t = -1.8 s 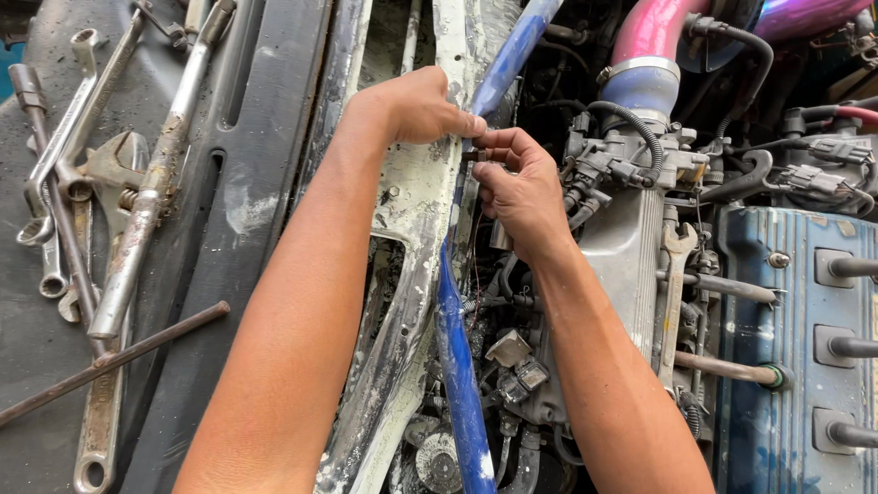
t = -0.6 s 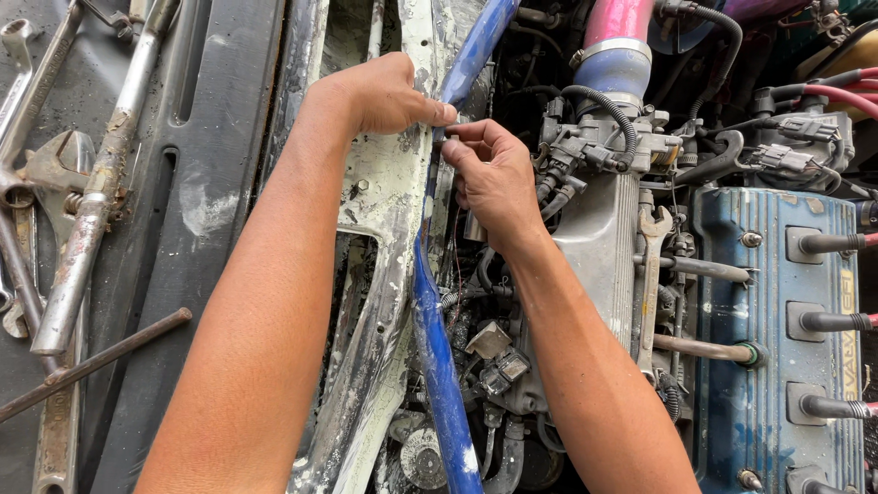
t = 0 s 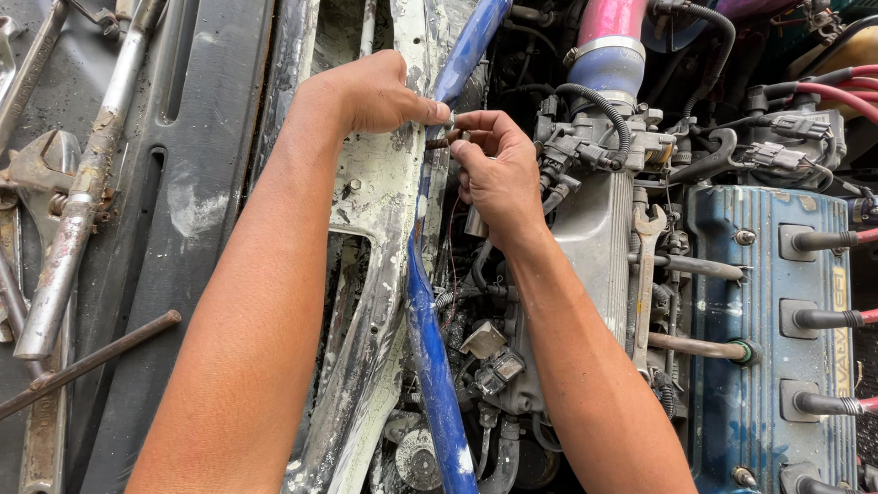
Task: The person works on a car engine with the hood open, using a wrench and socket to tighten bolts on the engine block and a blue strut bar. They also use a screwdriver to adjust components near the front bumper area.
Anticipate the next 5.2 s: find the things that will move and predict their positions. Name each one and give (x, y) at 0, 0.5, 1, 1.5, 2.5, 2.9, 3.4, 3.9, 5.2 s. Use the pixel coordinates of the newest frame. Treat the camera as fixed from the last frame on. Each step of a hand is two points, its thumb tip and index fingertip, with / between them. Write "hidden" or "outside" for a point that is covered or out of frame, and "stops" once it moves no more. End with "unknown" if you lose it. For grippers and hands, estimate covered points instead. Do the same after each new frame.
left hand: (450, 117)/(390, 102) (457, 115)/(411, 86) (475, 115)/(402, 80) (473, 112)/(399, 79) (472, 107)/(397, 85) (470, 107)/(395, 93) (469, 106)/(395, 84) (467, 105)/(391, 66) (460, 107)/(396, 93)
right hand: (455, 146)/(456, 130) (449, 146)/(442, 156) (451, 146)/(451, 165) (440, 143)/(456, 169) (441, 130)/(462, 174) (440, 134)/(465, 174) (440, 143)/(460, 179) (439, 139)/(454, 180) (436, 134)/(457, 167)

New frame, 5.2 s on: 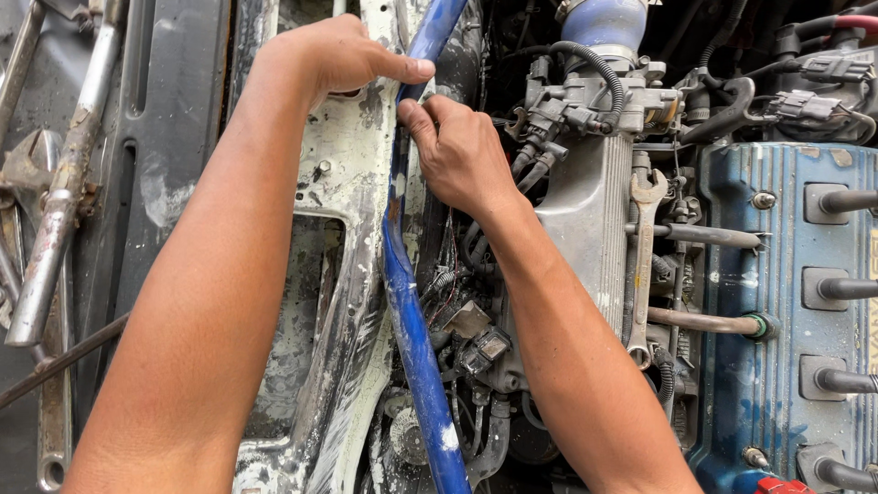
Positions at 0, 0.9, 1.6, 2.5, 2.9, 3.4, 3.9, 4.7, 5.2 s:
left hand: (430, 74)/(370, 64) (434, 75)/(375, 67) (437, 75)/(378, 66) (435, 74)/(383, 75) (436, 75)/(379, 78) (435, 74)/(379, 74) (439, 77)/(378, 65) (436, 71)/(392, 77) (435, 72)/(372, 79)
right hand: (404, 105)/(432, 139) (409, 112)/(417, 129) (409, 110)/(414, 135) (407, 109)/(426, 139) (406, 106)/(426, 140) (404, 108)/(424, 138) (405, 106)/(435, 151) (405, 109)/(423, 140) (406, 112)/(418, 133)

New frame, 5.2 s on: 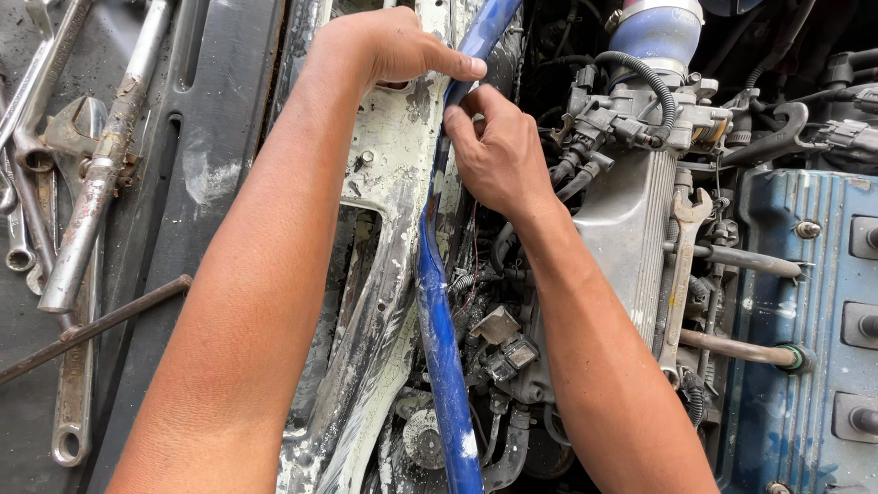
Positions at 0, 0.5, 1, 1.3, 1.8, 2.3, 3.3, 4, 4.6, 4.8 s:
small dark bolt: (468, 110) hidden hidden hidden hidden hidden hidden hidden (450, 121) (452, 116)
left hand: (486, 72)/(419, 75) (488, 73)/(425, 65) (489, 76)/(429, 71) (484, 64)/(441, 49) (400, 91)/(399, 89) (385, 91)/(383, 84) (382, 90)/(374, 74) stops
right hand: (453, 110)/(462, 132) (453, 103)/(478, 145) (456, 109)/(461, 133) (450, 113)/(450, 127) (451, 111)/(459, 134) (451, 113)/(461, 143) (452, 116)/(453, 124) (450, 124)/(456, 133) stops

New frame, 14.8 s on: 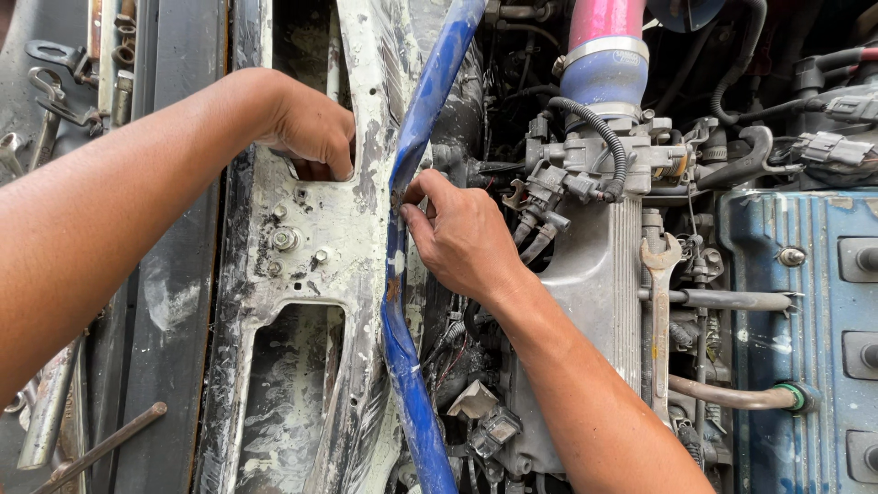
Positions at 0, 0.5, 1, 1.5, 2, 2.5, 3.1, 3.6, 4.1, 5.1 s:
T-handle socket wrench: (84, 462) (84, 462) (84, 462) (84, 462) (84, 462) (84, 462) (84, 462) (16, 380) hidden outside
silver deep socket: hidden hidden hidden hidden (346, 258) (69, 74) outside outside hidden hidden
left hand: (337, 179)/(326, 157) (339, 173)/(329, 152) (288, 88)/(273, 89) (62, 66)/outside (229, 479)/(203, 440) outside/(158, 462) outside/(223, 423) outside/(149, 459) outside/(203, 462) outside
right hand: (406, 211)/(412, 204) (407, 211)/(413, 206) (402, 207)/(405, 200) (415, 188)/(412, 193) (287, 131)/(301, 135) (82, 31)/(104, 62) outside outside/(42, 405) unknown

